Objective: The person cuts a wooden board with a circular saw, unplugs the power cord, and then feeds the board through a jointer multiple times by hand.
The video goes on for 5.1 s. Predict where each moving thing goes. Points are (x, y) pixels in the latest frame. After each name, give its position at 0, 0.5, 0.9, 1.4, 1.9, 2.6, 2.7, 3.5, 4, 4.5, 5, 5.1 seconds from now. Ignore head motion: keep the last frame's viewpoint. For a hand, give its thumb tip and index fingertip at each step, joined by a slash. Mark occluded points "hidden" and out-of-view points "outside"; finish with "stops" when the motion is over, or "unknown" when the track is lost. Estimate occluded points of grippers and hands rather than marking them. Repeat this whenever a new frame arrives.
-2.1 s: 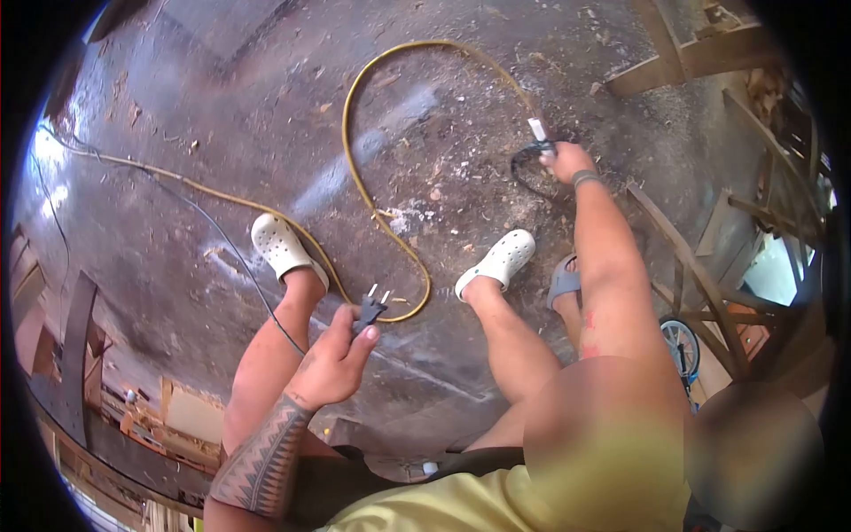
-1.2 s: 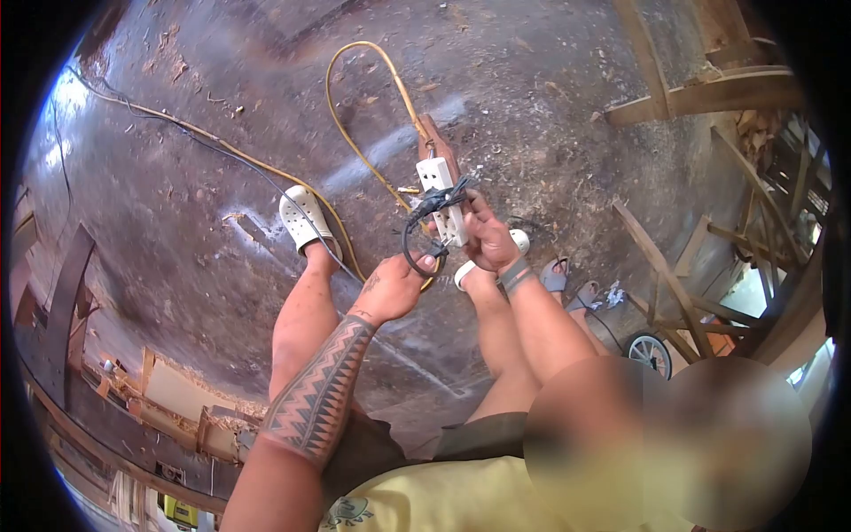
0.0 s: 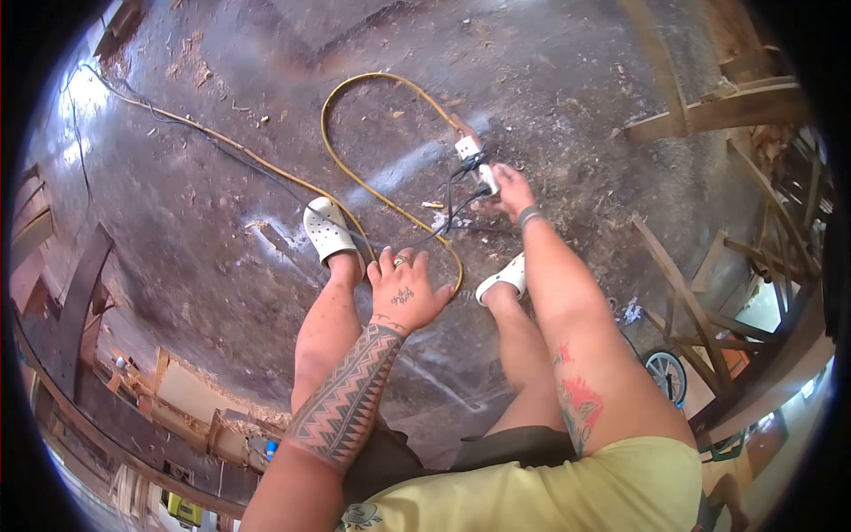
long wooden board: hidden hidden (101, 433) (101, 433) (101, 433) (101, 433) (101, 433) (101, 433) (60, 359) (41, 345) (31, 337) hidden
left hand: (446, 288)/(418, 253) (458, 331)/(439, 308) (297, 469)/(298, 445) (181, 486)/(185, 466) (100, 425)/(109, 417) unknown
right hand: (494, 167)/(491, 166) (512, 249)/(517, 245) (401, 431)/(425, 390) (90, 424)/(86, 368) unknown

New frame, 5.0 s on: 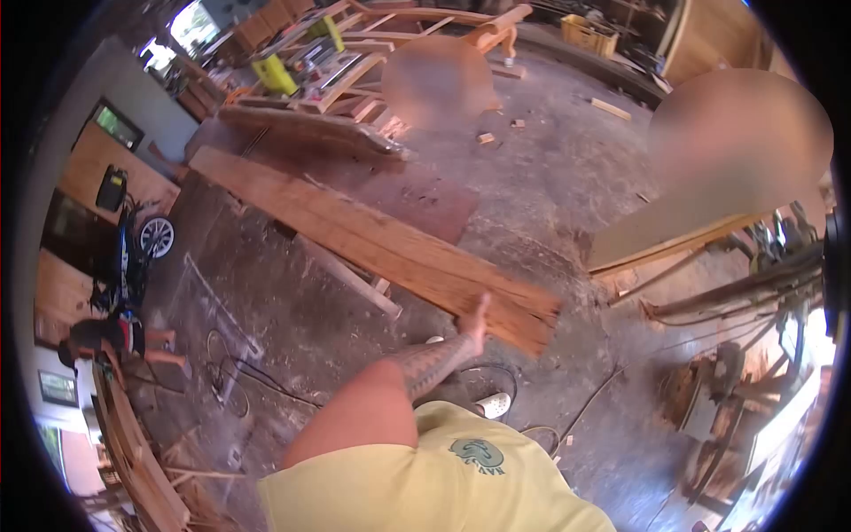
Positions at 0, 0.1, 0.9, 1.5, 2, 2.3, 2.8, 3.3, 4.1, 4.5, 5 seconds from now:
teal circular saw: hidden hidden (574, 468) (577, 465) (558, 450) (525, 440) (462, 416) (457, 371) (427, 294) (415, 294) (411, 288)
long wooden board: (372, 242) (389, 252) (435, 262) (467, 267) (445, 256) (431, 248) (414, 241) (421, 239) stops
left hand: (485, 296)/(480, 308) (517, 310)/(512, 319) (467, 272)/(460, 279) (562, 319)/(556, 322) (468, 301)/(462, 300) (332, 235)/(358, 190) (328, 228)/(357, 190) (358, 234)/(389, 194) (376, 205)/(382, 180) stops
right hand: (546, 474)/(554, 473) (549, 472)/(558, 471) (557, 478)/(566, 476) (561, 479)/(571, 474) (536, 463)/(545, 462) (507, 452)/(516, 449) (456, 423)/(473, 425) (451, 380)/(469, 386) (413, 310)/(431, 314) (402, 309)/(413, 314) (402, 301)/(411, 309)

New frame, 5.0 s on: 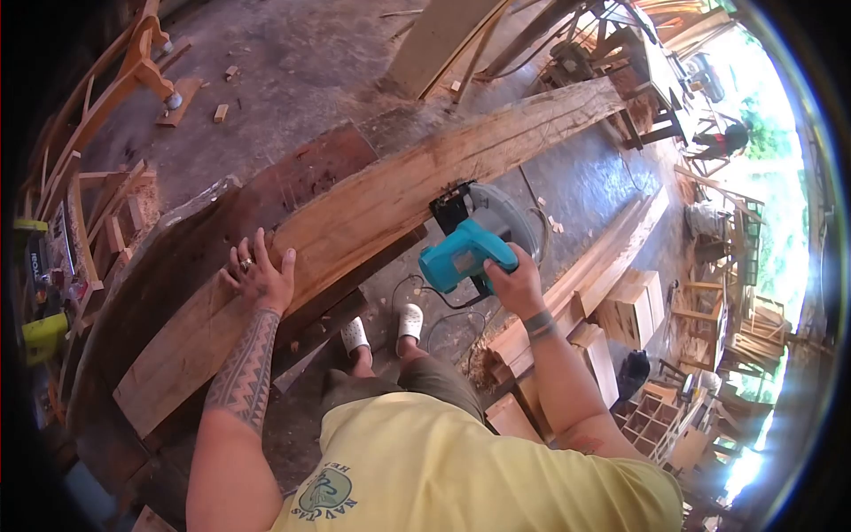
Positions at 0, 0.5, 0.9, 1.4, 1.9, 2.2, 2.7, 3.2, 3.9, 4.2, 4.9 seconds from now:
teal circular saw: (476, 245) (473, 234) (469, 231) (465, 224) (460, 215) (456, 207) (448, 194) (439, 178) (432, 167) (428, 162) (413, 136)
right hand: (488, 260)/(493, 256) (487, 255)/(491, 253) (486, 251)/(488, 250) (482, 246)/(485, 245) (476, 237)/(478, 236) (471, 229)/(473, 228) (464, 216)/(467, 217) (453, 197)/(455, 198) (444, 183)/(447, 183) (441, 178)/(444, 178) (422, 149)/(429, 147)

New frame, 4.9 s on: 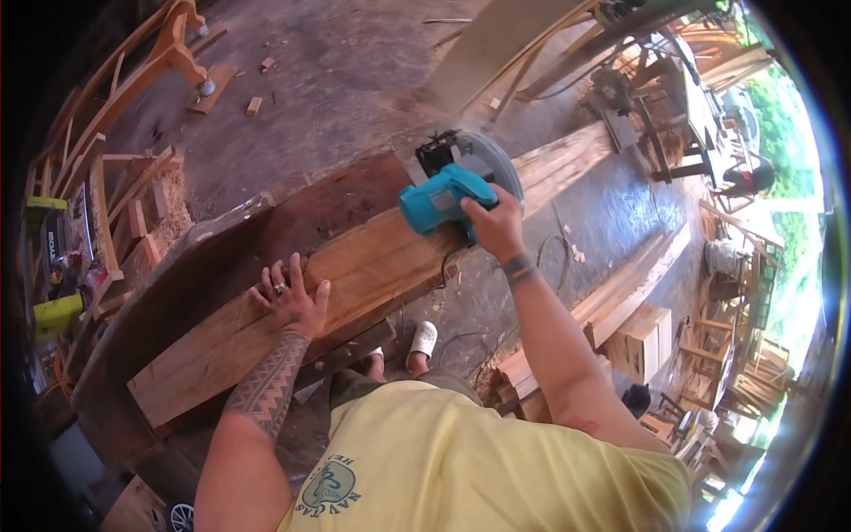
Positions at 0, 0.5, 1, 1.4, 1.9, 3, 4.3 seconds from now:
teal circular saw: (457, 185) (475, 197) (518, 205) (644, 393) (621, 468) (687, 384) (630, 319)
left hand: (323, 285)/(294, 255) (324, 283)/(294, 255) (325, 282)/(296, 254) (320, 278)/(289, 253) (323, 269)/(294, 243) (528, 254)/(517, 250) (600, 330)/(590, 334)
right hand: (465, 201)/(471, 197) (458, 199)/(468, 185) (459, 210)/(465, 183) (552, 329)/(564, 306) (596, 437)/(598, 432) (660, 379)/(659, 378) (599, 314)/(599, 315)

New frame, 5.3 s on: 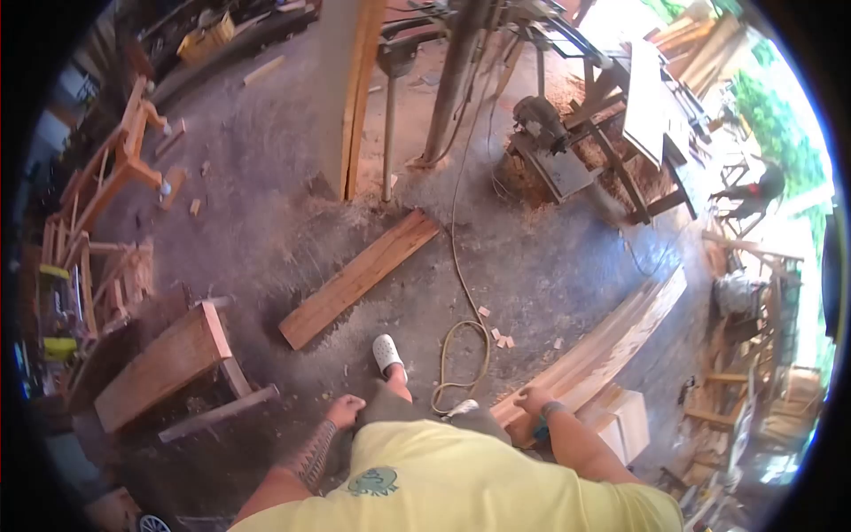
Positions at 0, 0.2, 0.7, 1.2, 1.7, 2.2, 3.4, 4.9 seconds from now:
wooden board offcut: (359, 278) (359, 278) (359, 278) (359, 278) (378, 282) (374, 287) (403, 114) (414, 108)
left hand: (364, 402)/(362, 403) (345, 393)/(342, 392) (349, 313)/(344, 317) (369, 256)/(361, 256) (376, 271)/(364, 260) (379, 271)/(380, 266) (310, 313)/(310, 306) unknown
right hand: (513, 402)/(518, 394) (489, 375)/(492, 365) (438, 307)/(443, 300) (444, 301)/(447, 292) (444, 301)/(450, 294) (435, 299)/(439, 286) (418, 64)/(435, 52) (366, 163)/(353, 164)

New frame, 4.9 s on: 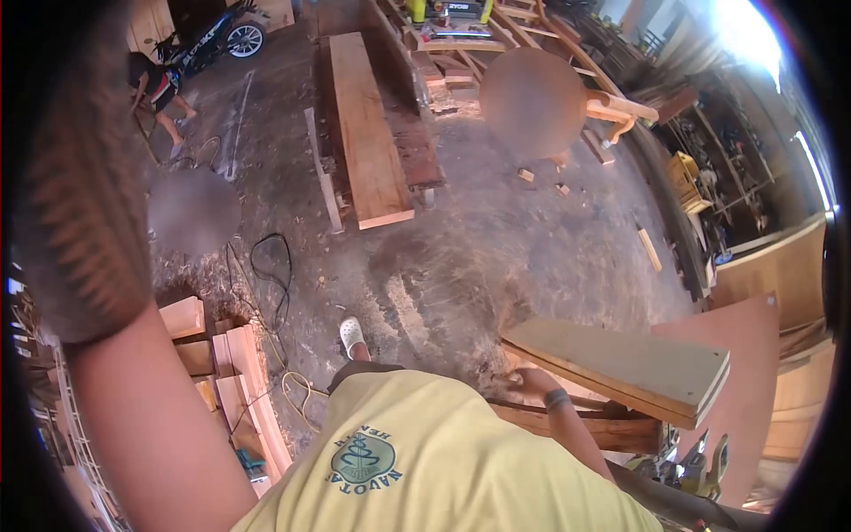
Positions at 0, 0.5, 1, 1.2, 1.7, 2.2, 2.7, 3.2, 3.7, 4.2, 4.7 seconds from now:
long wooden board: (370, 130) (370, 130) (370, 130) (370, 130) (360, 111) (360, 109) (353, 148) stops

